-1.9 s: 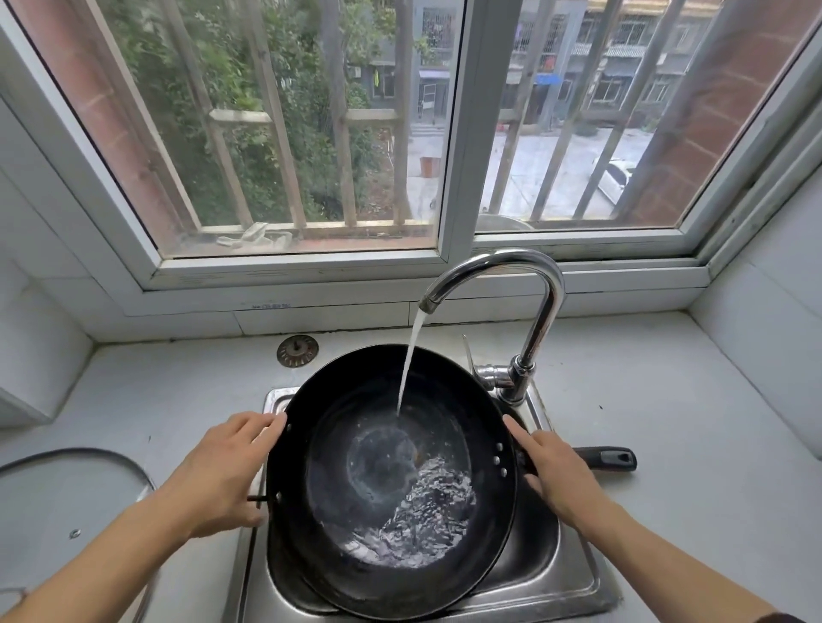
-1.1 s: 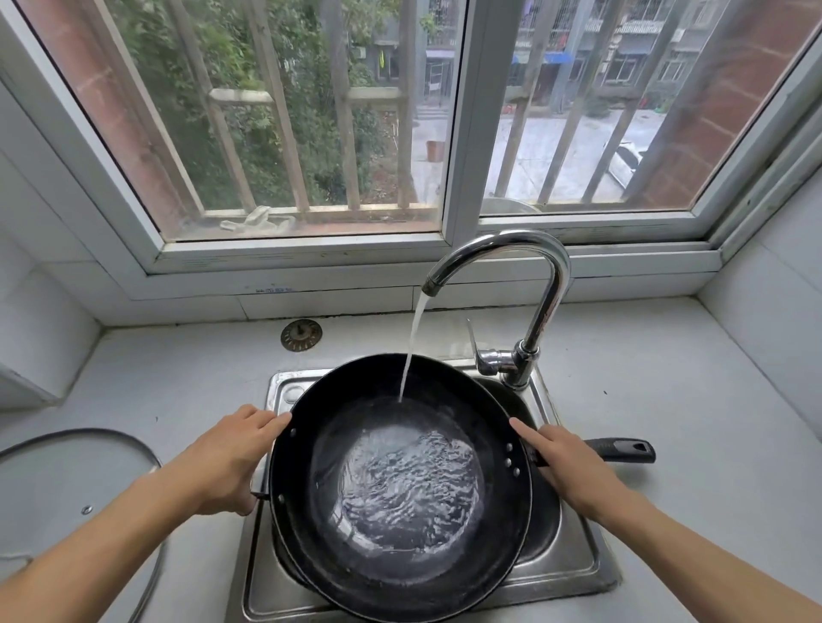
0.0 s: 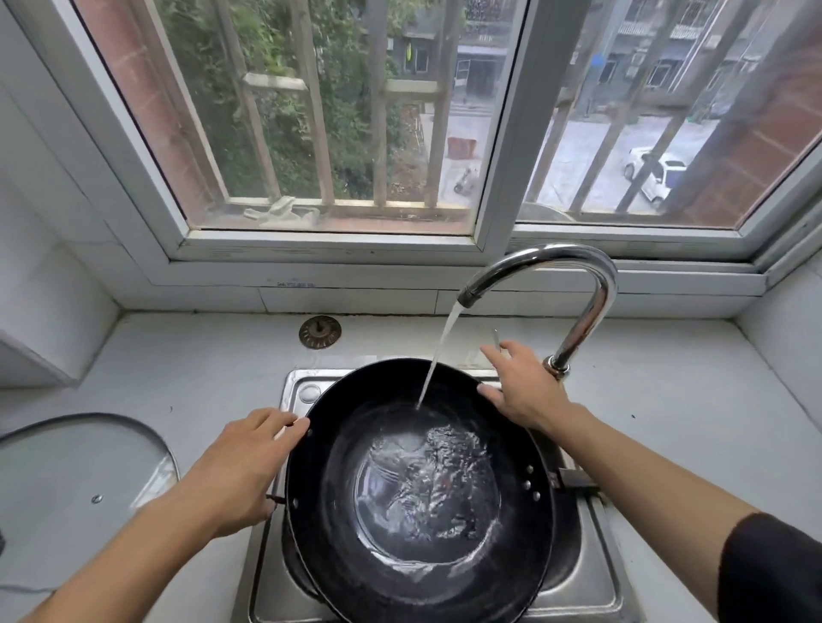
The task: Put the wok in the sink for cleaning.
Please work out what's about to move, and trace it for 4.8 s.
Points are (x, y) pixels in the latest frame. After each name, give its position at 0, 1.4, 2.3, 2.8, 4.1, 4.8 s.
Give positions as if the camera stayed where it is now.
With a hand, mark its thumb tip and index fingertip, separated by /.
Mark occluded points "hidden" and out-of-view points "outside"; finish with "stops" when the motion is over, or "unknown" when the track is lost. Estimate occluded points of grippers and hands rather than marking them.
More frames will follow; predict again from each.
black wok: (420, 496) (420, 503) (431, 524) (427, 525) (425, 545) (430, 537)
left hand: (272, 493)/(311, 410) (246, 486)/(284, 478) (220, 527)/(276, 511) (206, 518)/(259, 502) (187, 554)/(235, 530) (199, 546)/(296, 463)
right hand: (479, 383)/(485, 346) (565, 512)/(531, 452) (595, 500)/(568, 470) (603, 496)/(574, 473) (604, 492)/(581, 479) (636, 513)/(590, 452)

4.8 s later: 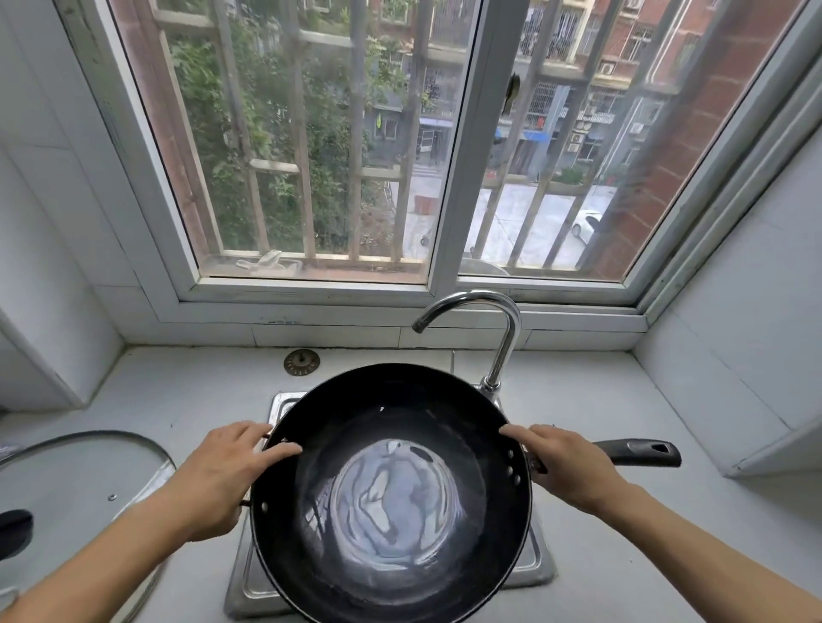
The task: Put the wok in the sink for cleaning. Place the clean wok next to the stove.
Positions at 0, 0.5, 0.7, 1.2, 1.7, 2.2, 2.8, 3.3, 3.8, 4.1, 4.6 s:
black wok: (392, 497) (391, 508) (401, 518) (493, 558) outside outside hidden hidden hidden hidden hidden
left hand: (219, 510)/(292, 450) (243, 524)/(295, 466) (252, 529)/(307, 468) (332, 538)/(387, 477) outside/(575, 569) outside unknown
right hand: (535, 476)/(502, 432) (549, 482)/(507, 451) (563, 495)/(521, 465) (684, 579)/(635, 524) outside unknown

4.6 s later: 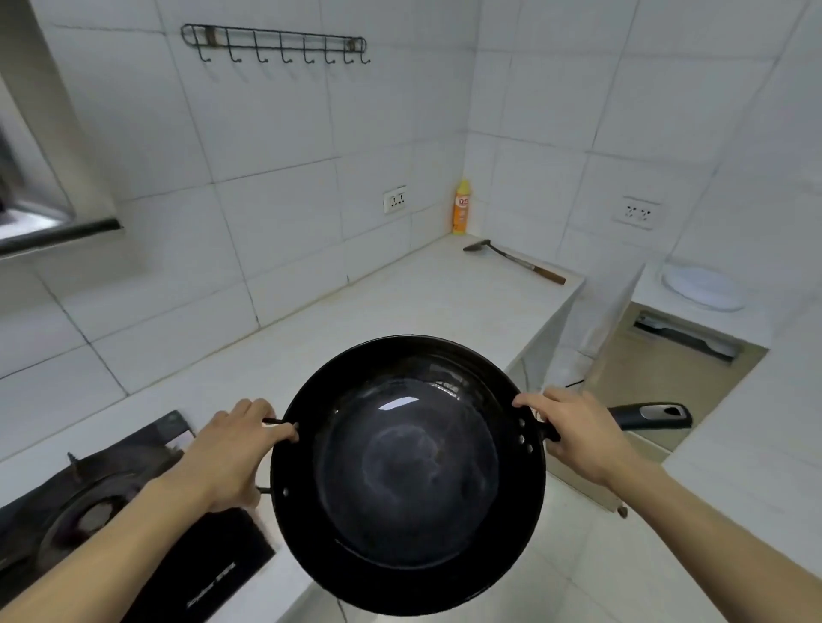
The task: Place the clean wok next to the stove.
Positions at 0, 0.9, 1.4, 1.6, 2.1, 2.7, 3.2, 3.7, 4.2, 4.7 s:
black wok: (408, 474) (339, 383) (321, 382) (313, 385) (299, 380) (297, 383) (297, 381) (298, 369) (297, 359) (297, 360)
left hand: (257, 493)/(301, 432) (234, 424)/(254, 381) (226, 440)/(234, 395) (217, 442)/(225, 399) (208, 432)/(217, 394) (205, 435)/(213, 395) (208, 419)/(221, 381) (301, 393)/(287, 388) (298, 416)/(287, 415) (275, 425)/(266, 415)
right hand: (549, 443)/(515, 405) (428, 343)/(400, 329) (392, 340)/(364, 328) (383, 342)/(355, 332) (371, 340)/(345, 330) (364, 344)/(339, 332) (372, 343)/(356, 329) (387, 342)/(380, 338) (386, 389)/(382, 377) (370, 407)/(370, 397)

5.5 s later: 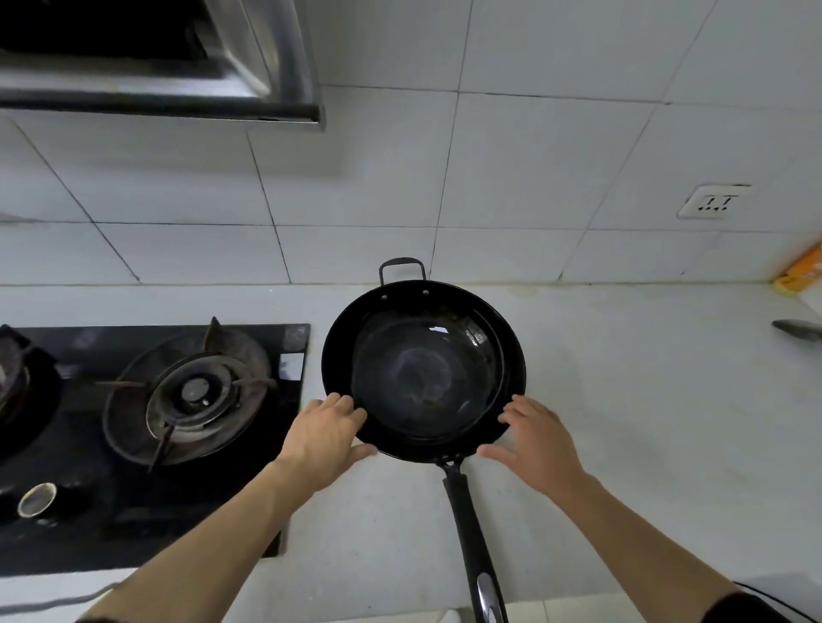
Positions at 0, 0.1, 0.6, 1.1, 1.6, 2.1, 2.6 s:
black wok: (424, 371) (418, 373) (384, 381) (376, 384) (365, 390) stops
left hand: (379, 442)/(361, 421) (372, 442)/(354, 420) (325, 451)/(310, 427) (320, 462)/(305, 425) (301, 469)/(284, 435) (311, 486)/(290, 453) (299, 467)/(286, 440)
right hand: (477, 446)/(498, 418) (470, 448)/(494, 423) (421, 467)/(456, 446) (442, 450)/(462, 414) (422, 466)/(450, 430) (432, 461)/(456, 417) (423, 468)/(455, 425)

